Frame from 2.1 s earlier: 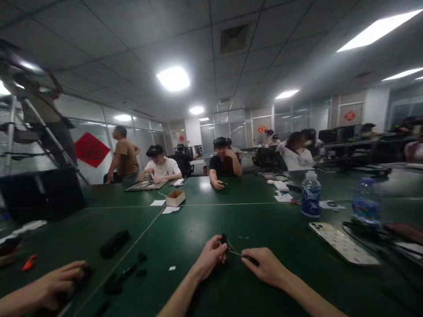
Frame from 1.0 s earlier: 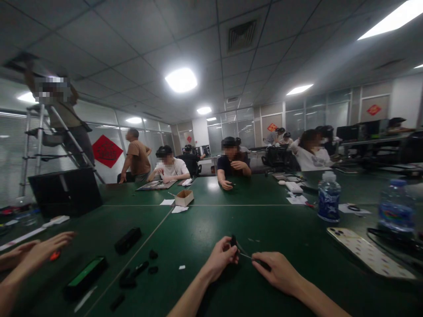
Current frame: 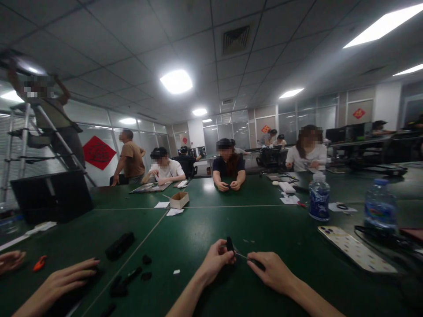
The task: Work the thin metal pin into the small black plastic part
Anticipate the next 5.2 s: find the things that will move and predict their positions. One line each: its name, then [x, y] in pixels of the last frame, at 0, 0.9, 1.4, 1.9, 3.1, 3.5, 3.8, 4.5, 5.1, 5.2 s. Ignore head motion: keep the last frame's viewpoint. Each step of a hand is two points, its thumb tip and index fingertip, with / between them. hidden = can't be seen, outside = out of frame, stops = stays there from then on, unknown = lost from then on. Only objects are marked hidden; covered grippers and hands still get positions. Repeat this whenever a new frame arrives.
right hand: [249, 262]/[246, 263] [249, 262]/[246, 263] [250, 262]/[246, 263] [249, 263]/[245, 265] [250, 263]/[247, 265] [249, 262]/[246, 263] [249, 263]/[247, 265] [249, 263]/[246, 265] [250, 253]/[246, 253] [249, 255]/[246, 256]

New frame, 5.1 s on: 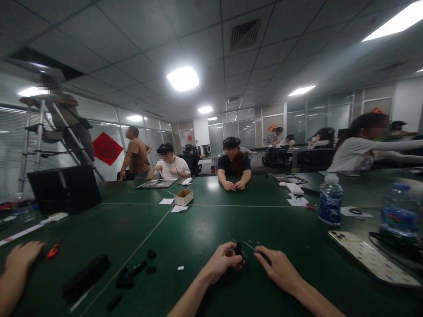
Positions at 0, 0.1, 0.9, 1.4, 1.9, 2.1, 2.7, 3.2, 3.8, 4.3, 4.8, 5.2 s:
small black plastic part: [238, 249] [235, 246] stops
black-handled screwdriver: [260, 254] [259, 255] [259, 262] [259, 262] [259, 263] [259, 261] stops
left hand: [242, 257]/[243, 252] [240, 252]/[241, 249] [239, 250]/[239, 246] [238, 250]/[239, 247] [240, 251]/[238, 249] [240, 250]/[239, 244] [239, 249]/[239, 247] [238, 247]/[239, 246] [238, 249]/[237, 242] [236, 244]/[238, 243] [238, 247]/[240, 242] [239, 247]/[240, 242]
right hand: [256, 253]/[251, 252] [255, 255]/[251, 255] [254, 262]/[251, 263] [255, 262]/[252, 263] [254, 262]/[251, 264] [254, 262]/[251, 263] [254, 261]/[250, 260] [254, 260]/[250, 261] [255, 259]/[250, 261] [256, 261]/[251, 261] [255, 262]/[251, 263] [255, 260]/[251, 259]

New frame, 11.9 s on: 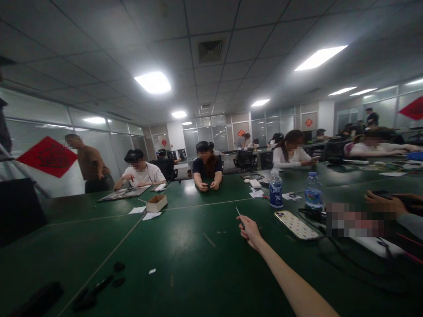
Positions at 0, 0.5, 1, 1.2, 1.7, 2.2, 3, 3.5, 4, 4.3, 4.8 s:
black-handled screwdriver: [242, 222] [241, 222] [237, 223] [230, 227] [221, 244] [221, 246] [218, 245] [218, 244] [220, 240] [219, 244] [219, 245]
right hand: [239, 215]/[238, 219] [237, 217]/[237, 221] [234, 219]/[232, 224] [227, 226]/[227, 230] [217, 245]/[215, 245] [216, 247]/[214, 248] [217, 247]/[215, 247] [216, 245]/[214, 246] [217, 241]/[214, 244] [216, 245]/[213, 247] [216, 246]/[212, 248]

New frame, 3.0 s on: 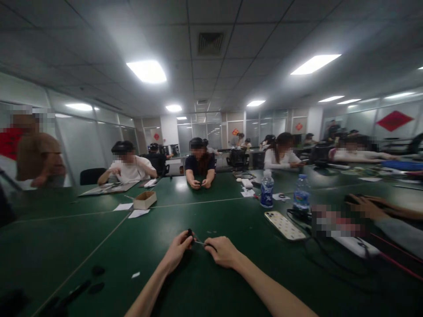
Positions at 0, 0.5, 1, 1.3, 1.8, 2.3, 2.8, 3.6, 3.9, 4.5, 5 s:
black-handled screwdriver: [208, 246] [208, 245] [210, 241] [209, 245] [209, 246] [209, 246] [211, 237] [209, 246] [210, 246] [210, 246] [216, 232]
right hand: [207, 248]/[204, 248] [206, 246]/[204, 247] [207, 242]/[204, 244] [206, 246]/[202, 248] [206, 247]/[202, 249] [206, 247]/[202, 249] [209, 239]/[204, 242] [206, 247]/[203, 249] [207, 247]/[204, 248] [206, 247]/[204, 249] [213, 233]/[209, 237]

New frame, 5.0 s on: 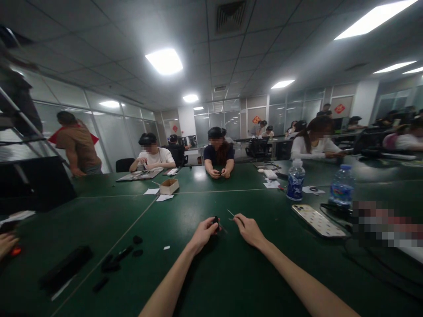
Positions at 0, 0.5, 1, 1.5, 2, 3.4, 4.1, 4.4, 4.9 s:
black-handled screwdriver: [237, 218] [232, 231] stops
right hand: [234, 219]/[230, 222] [229, 232]/[226, 233] [231, 228]/[227, 228] [229, 232]/[226, 233] [229, 232]/[227, 234] [230, 228]/[227, 227] [230, 227]/[228, 228] stops

